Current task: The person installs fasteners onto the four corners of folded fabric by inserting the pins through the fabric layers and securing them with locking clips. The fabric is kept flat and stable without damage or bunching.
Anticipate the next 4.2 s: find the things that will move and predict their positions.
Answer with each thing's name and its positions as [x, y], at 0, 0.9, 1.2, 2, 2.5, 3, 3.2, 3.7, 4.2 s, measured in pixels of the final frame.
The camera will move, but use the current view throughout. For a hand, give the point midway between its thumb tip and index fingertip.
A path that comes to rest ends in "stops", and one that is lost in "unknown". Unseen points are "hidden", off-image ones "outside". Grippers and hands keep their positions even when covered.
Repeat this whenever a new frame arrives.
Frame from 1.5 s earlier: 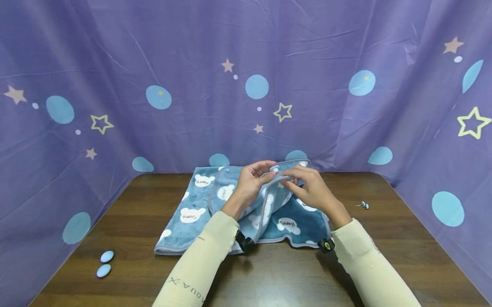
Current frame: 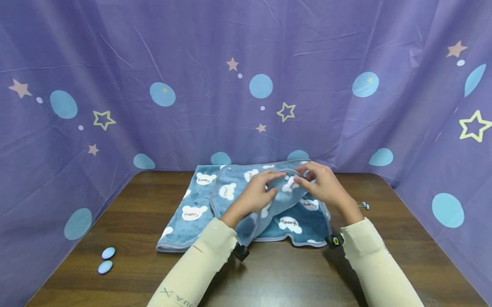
small blue-headed pin: [367, 206] hidden hidden hidden [359, 202] [356, 205] [355, 206] [340, 203] [338, 198]
left hand: [276, 181] [222, 168] [219, 169] [219, 165] [259, 180] [293, 216] [304, 228] [312, 247] [307, 219]
right hand: [290, 177] [353, 200] [359, 204] [363, 210] [362, 211] [357, 209] [352, 208] [339, 207] [333, 201]

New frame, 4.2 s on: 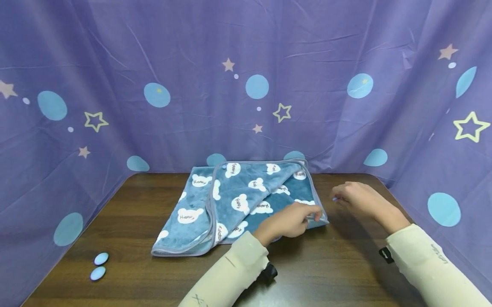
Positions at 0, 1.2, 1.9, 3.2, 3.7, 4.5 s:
small blue-headed pin: [335, 199] [306, 186] hidden hidden hidden hidden
left hand: [305, 220] [293, 183] [293, 181] [216, 203] [162, 223] [104, 247]
right hand: [330, 202] [301, 188] [300, 177] [299, 173] [298, 175] [296, 175]

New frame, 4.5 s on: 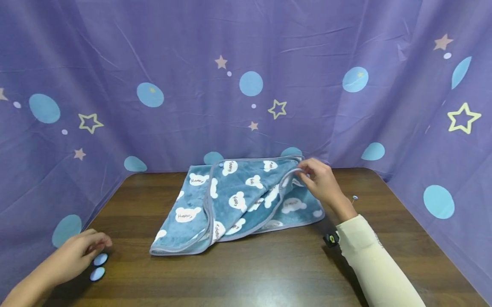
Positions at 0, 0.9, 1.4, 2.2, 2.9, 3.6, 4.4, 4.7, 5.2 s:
round light blue locking clip: [100, 259] [105, 248] [143, 220] [195, 185] [233, 179] [267, 176] [271, 176] [273, 177] [276, 179]
left hand: [101, 248] [106, 250] [143, 219] [191, 185] [229, 178] [264, 175] [268, 176] stops
right hand: [291, 172] [291, 172] [291, 174] [286, 176] [281, 180] [274, 184] stops

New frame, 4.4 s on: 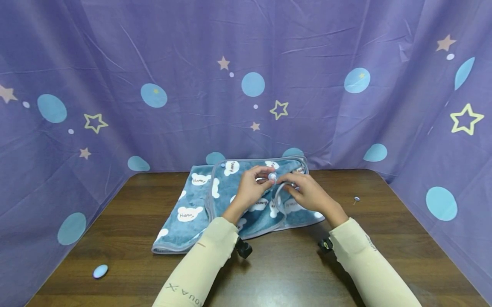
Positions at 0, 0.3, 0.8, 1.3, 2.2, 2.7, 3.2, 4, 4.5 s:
round light blue locking clip: [272, 177] [274, 177] [277, 179] [282, 189] hidden hidden hidden hidden hidden
small blue-headed pin: hidden hidden hidden hidden [246, 159] [234, 156] [233, 165] hidden hidden
left hand: [269, 176] [270, 177] [271, 177] [280, 190] [234, 167] [222, 165] [221, 172] [234, 172] [268, 192]
right hand: [274, 186] [275, 184] [277, 183] [286, 177] [321, 192] [345, 199] [349, 203] stops

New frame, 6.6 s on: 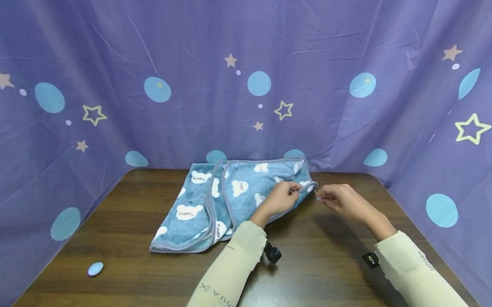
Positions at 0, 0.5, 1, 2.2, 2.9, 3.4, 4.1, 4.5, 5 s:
round light blue locking clip: [95, 269] [95, 269] [95, 269] [95, 269] [95, 269] [95, 269] [99, 268] [103, 257] [132, 225]
small blue-headed pin: [319, 198] [317, 192] [313, 186] hidden hidden hidden hidden hidden hidden
left hand: [295, 190] [298, 187] [297, 187] [270, 190] [180, 208] [135, 238] [104, 267] [103, 259] [134, 227]
right hand: [314, 200] [312, 192] [308, 186] [306, 174] stops

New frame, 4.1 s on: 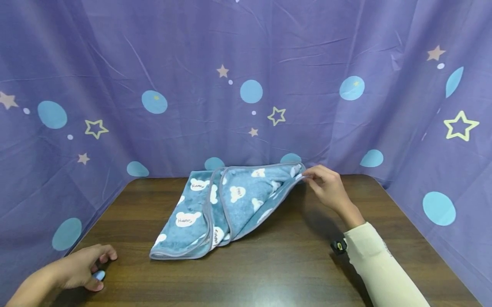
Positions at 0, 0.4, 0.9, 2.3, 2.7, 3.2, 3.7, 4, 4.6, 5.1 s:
round light blue locking clip: [99, 275] [104, 264] [131, 232] [227, 174] [251, 171] [274, 172] [287, 176] stops
left hand: [104, 274] [103, 266] [133, 234] [225, 174] [248, 170] [270, 172] [282, 175] stops
right hand: [299, 178] [298, 178] [299, 179] [296, 180] [296, 181] [293, 184] [290, 187] stops

